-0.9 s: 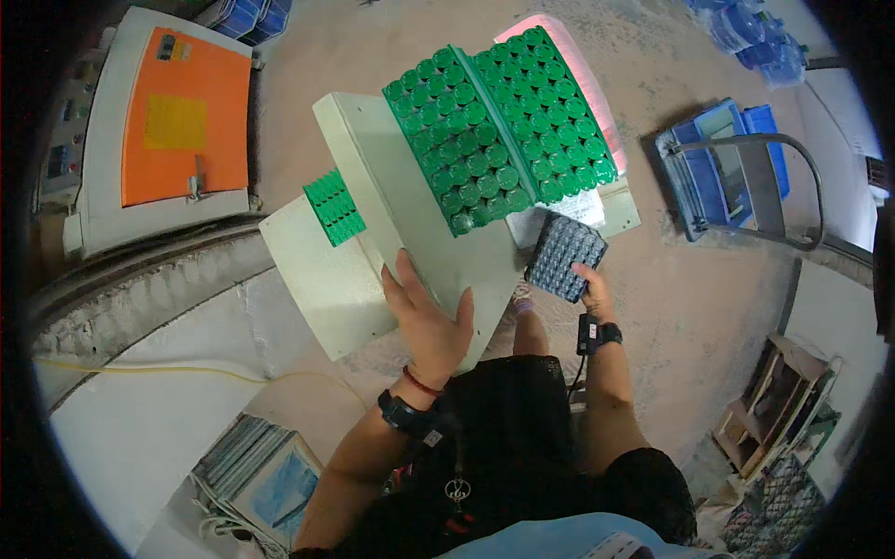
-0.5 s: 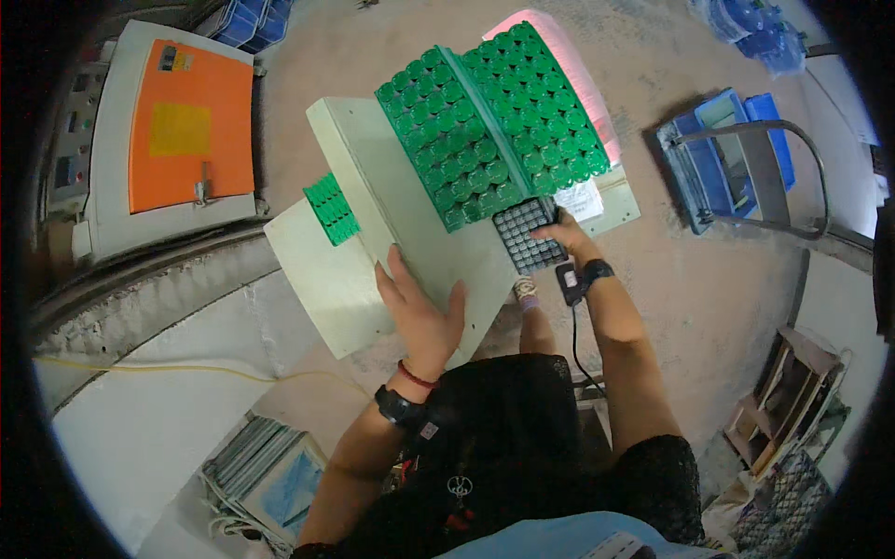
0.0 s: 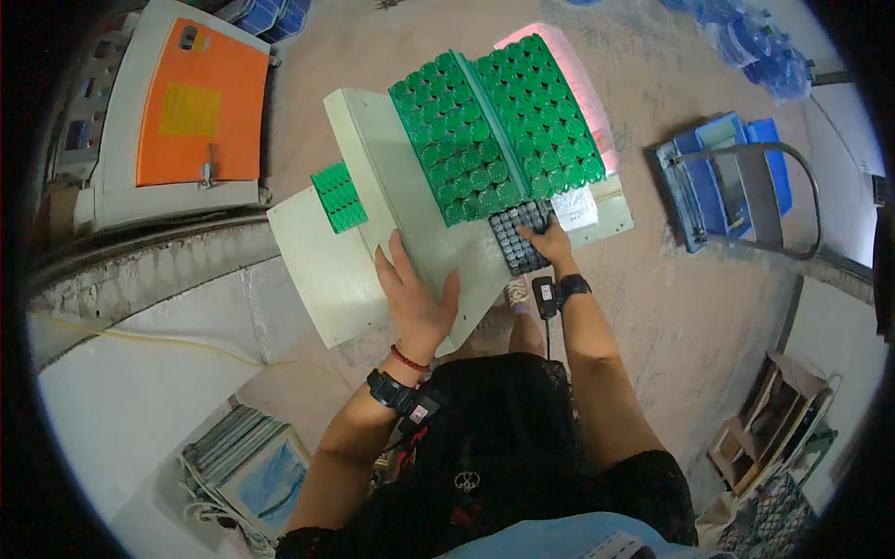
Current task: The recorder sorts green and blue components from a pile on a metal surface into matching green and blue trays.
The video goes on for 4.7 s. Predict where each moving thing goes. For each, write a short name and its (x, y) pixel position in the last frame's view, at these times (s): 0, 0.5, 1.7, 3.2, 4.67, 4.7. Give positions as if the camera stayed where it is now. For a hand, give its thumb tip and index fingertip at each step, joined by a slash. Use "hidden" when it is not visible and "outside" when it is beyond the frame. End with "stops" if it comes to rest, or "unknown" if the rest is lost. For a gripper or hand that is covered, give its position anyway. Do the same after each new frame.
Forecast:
stack of small blue trays: hidden outside outside outside (309, 229) (311, 226)
left hand: (450, 275)/(395, 234) (457, 259)/(400, 230) (376, 501)/(369, 502) outside (297, 225)/(295, 214) (301, 220)/(297, 209)
right hand: (518, 229)/(547, 215) (556, 234)/(551, 235) (490, 321)/(492, 309) outside (413, 316)/(411, 299) (412, 318)/(411, 302)

